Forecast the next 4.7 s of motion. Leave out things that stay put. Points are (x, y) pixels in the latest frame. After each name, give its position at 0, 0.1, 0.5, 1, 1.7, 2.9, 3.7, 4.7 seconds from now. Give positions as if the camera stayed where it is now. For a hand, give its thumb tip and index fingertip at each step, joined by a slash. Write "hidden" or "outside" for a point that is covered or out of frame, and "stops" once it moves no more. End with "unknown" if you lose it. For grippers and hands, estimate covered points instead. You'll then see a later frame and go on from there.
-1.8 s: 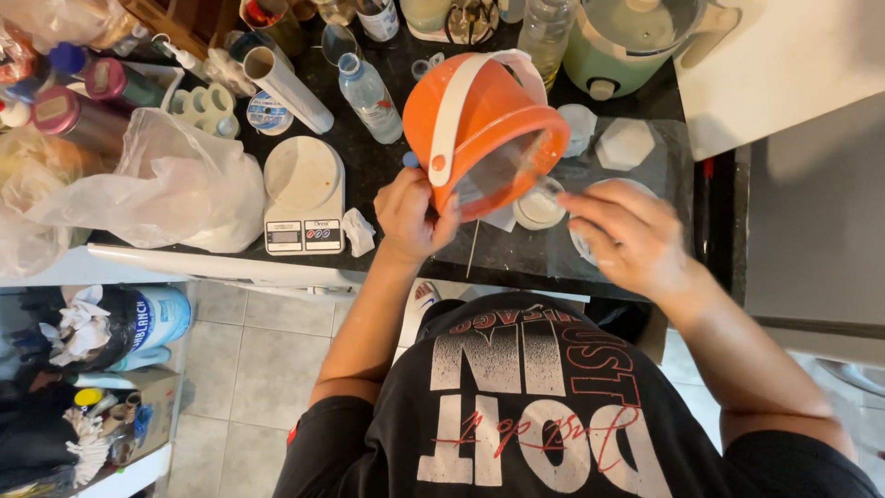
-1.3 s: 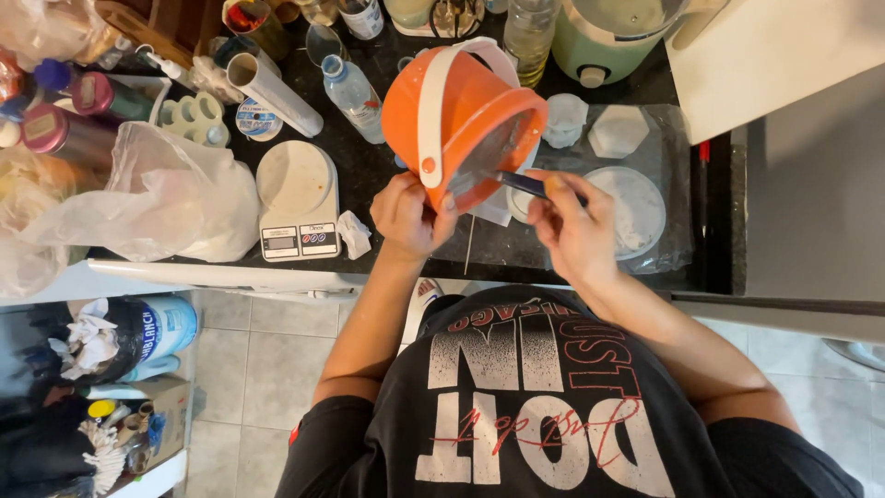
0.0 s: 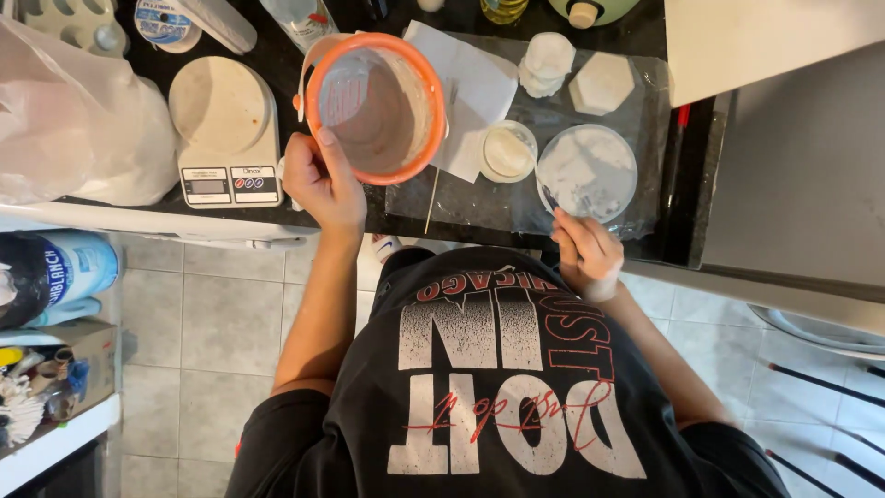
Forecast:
orange bucket with white handle: (376, 109) (379, 110) (387, 119) (360, 121) (331, 115) stops
spoon with dark blue handle: (541, 191) (540, 192) (559, 183) (417, 148) (354, 140) stops
left hand: (318, 133)/(335, 163) (323, 132)/(335, 163) (332, 138)/(340, 167) (304, 134)/(317, 164) (456, 212)/(427, 170) (538, 182)/(505, 130) (536, 182)/(501, 134) (527, 191)/(498, 131)
right hand: (554, 225)/(554, 211) (550, 225)/(547, 210) (580, 214)/(573, 201) (452, 174)/(433, 147) (498, 205)/(549, 146) (493, 182)/(532, 121) (492, 181)/(527, 125) (573, 168)/(555, 120)

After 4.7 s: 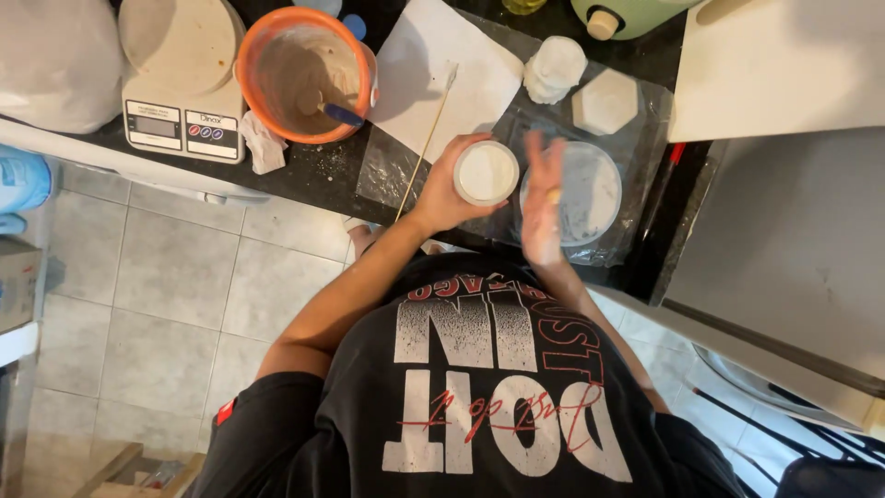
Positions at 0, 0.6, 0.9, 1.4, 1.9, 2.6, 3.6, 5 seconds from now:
small round mold cup of white plaster: (487, 173) (489, 176) (489, 178) (488, 183) (487, 178) (490, 176) (484, 180) (733, 62)
left hand: (505, 206)/(487, 136) (509, 205)/(489, 145) (509, 205)/(489, 146) (505, 208)/(489, 150) (497, 213)/(483, 133) (514, 198)/(480, 147) (491, 215)/(476, 139) (691, 163)/outside
right hand: (556, 195)/(548, 138) (556, 192)/(555, 136) (558, 189)/(557, 135) (524, 194)/(540, 138) (502, 203)/(516, 178) (571, 165)/(550, 112) (577, 185)/(554, 138) (603, 201)/(838, 99)

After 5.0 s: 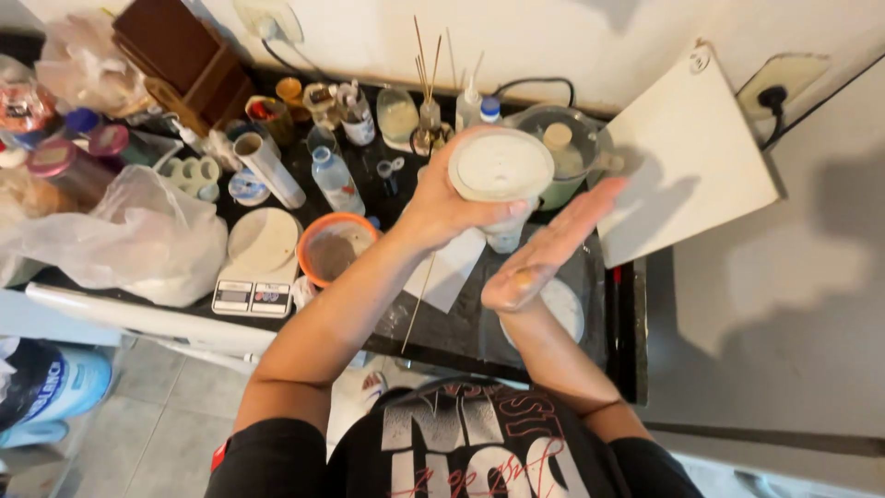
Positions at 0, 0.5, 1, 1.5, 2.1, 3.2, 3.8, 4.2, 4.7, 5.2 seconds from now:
small round mold cup of white plaster: (501, 167) (517, 153) (517, 169) (496, 242) (471, 295) (468, 306) stops
long wooden skewer: (418, 303) (418, 303) (418, 303) (418, 303) (418, 303) (418, 303) (418, 303) (430, 277) (440, 201) (535, 265)
left hand: (525, 216)/(511, 131) (539, 214)/(523, 123) (538, 220)/(526, 128) (512, 275)/(491, 208) (489, 317)/(468, 271) (485, 318)/(463, 276) (482, 316)/(462, 276) (479, 313)/(460, 276) (477, 319)/(459, 278) (482, 324)/(459, 282)
right hand: (500, 247)/(580, 183) (485, 273)/(585, 201) (506, 225)/(602, 188) (475, 285)/(502, 237) (458, 311)/(485, 273) (460, 315)/(482, 278) (480, 274)/(476, 260) (423, 271)/(429, 270) (441, 205)/(443, 202) (516, 276)/(524, 276)

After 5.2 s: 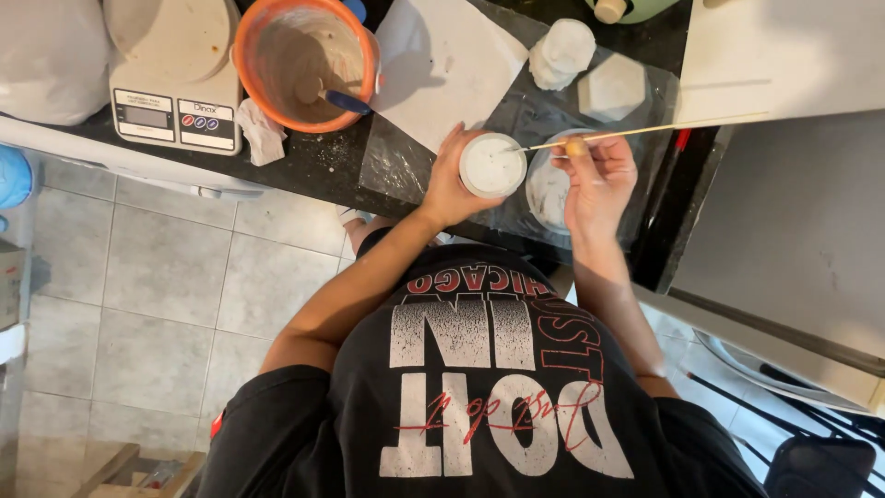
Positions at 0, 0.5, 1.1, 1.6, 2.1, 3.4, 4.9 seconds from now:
long wooden skewer: (608, 136) (621, 131) (632, 131) (637, 128) (616, 132) (639, 152) (637, 153)
right hand: (570, 143)/(582, 144) (558, 142)/(569, 145) (569, 140)/(581, 142) (565, 136)/(577, 136) (550, 143)/(562, 145) (571, 158)/(585, 161) (573, 168)/(588, 169)

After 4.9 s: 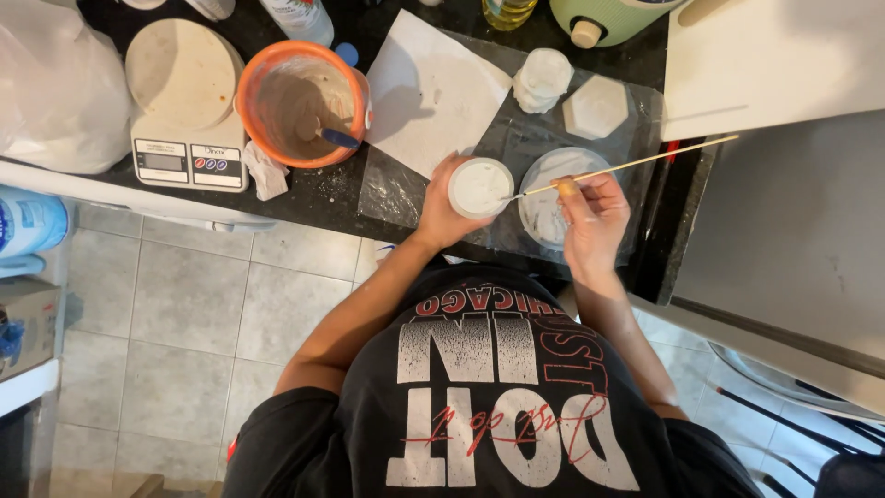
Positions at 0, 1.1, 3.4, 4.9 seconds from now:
long wooden skewer: (618, 167) (436, 65) stops
right hand: (557, 185)/(571, 186) (519, 178)/(512, 158) (564, 207)/(565, 154) (464, 232)/(504, 161)

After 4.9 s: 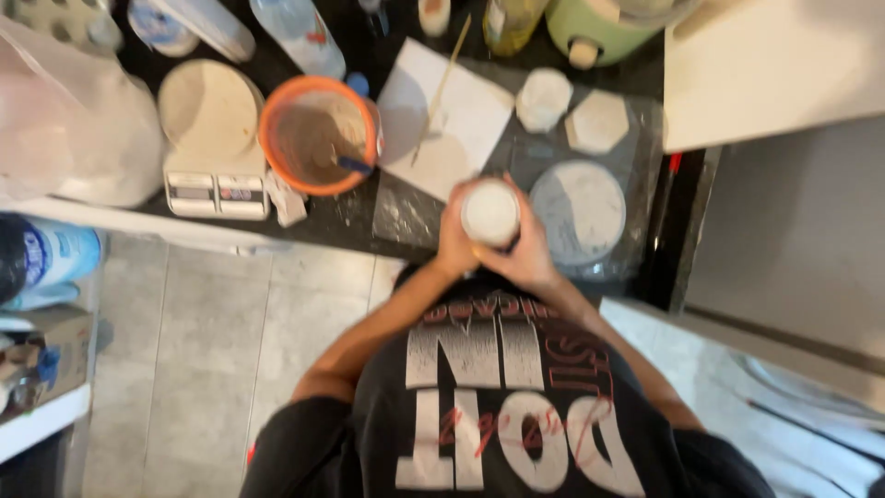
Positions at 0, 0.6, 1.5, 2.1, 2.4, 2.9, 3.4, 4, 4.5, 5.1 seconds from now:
long wooden skewer: (441, 90) (441, 90) (441, 90) (442, 93) (474, 84) (604, 206) (593, 206) (578, 230) (560, 229) (466, 130)
right hand: (474, 246)/(509, 178) (471, 247)/(506, 182) (499, 226)/(519, 166) (439, 100)/(448, 106) (456, 113)/(457, 115) (561, 199)/(561, 204) (553, 196)/(556, 203) (535, 221)/(540, 226) (522, 223)/(527, 226) (455, 116)/(464, 123)

